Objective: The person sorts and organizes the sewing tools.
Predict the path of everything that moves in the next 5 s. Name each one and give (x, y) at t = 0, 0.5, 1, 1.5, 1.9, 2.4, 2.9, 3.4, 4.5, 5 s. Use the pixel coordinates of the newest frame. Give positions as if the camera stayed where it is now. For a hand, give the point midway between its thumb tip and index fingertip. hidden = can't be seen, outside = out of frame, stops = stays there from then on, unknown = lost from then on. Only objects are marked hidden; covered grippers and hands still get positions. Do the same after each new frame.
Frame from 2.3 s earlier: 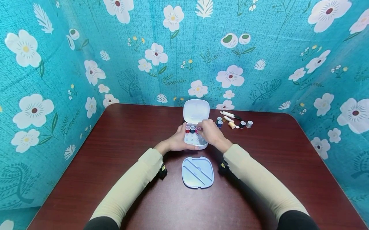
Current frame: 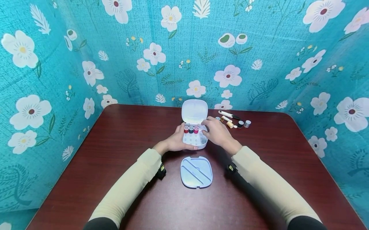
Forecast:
right hand: (205, 128) (208, 129) (211, 130) (216, 130) (221, 130) (224, 127) (224, 123) stops

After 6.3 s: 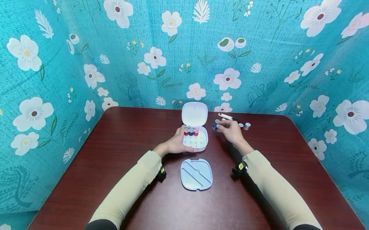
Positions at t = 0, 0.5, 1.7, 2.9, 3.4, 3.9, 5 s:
blue thread spool: (215, 127) (213, 128) (205, 128) (203, 129) (202, 131) stops
right hand: (221, 124) (219, 126) (211, 126) (204, 130) stops

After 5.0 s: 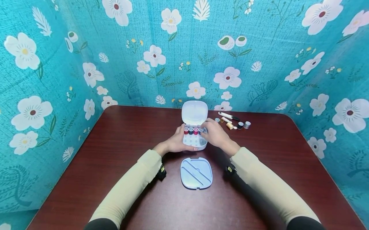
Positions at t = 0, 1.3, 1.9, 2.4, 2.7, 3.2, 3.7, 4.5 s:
right hand: (204, 131) (214, 130) (219, 130) (223, 128) (225, 125) (224, 121) (223, 121) (221, 120)

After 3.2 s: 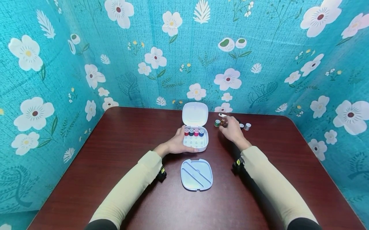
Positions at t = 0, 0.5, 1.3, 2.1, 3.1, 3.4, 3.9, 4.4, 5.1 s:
green thread spool: (217, 123) (217, 123) (217, 123) (217, 123) (216, 125) (215, 126) (213, 124) (211, 125) (207, 126)
right hand: (225, 122) (224, 122) (222, 121) (219, 123) (219, 124) (220, 123) (217, 122) (215, 122) (211, 123)

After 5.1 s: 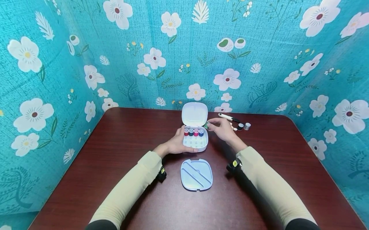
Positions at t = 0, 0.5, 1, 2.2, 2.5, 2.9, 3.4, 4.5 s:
green thread spool: (206, 126) (205, 127) (204, 128) (195, 130) (193, 132) (192, 132) stops
right hand: (211, 123) (209, 124) (208, 125) (198, 129) (196, 130) (195, 130) (194, 130) (192, 132)

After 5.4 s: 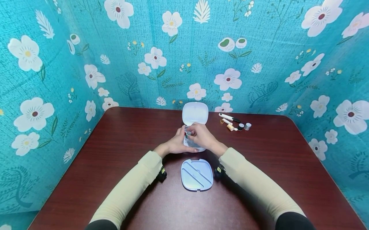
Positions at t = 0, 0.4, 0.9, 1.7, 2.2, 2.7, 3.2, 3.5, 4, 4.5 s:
right hand: (190, 134) (190, 134) (189, 134) (189, 135) (189, 135) (188, 135) (190, 135) (193, 134) (200, 134) (206, 133)

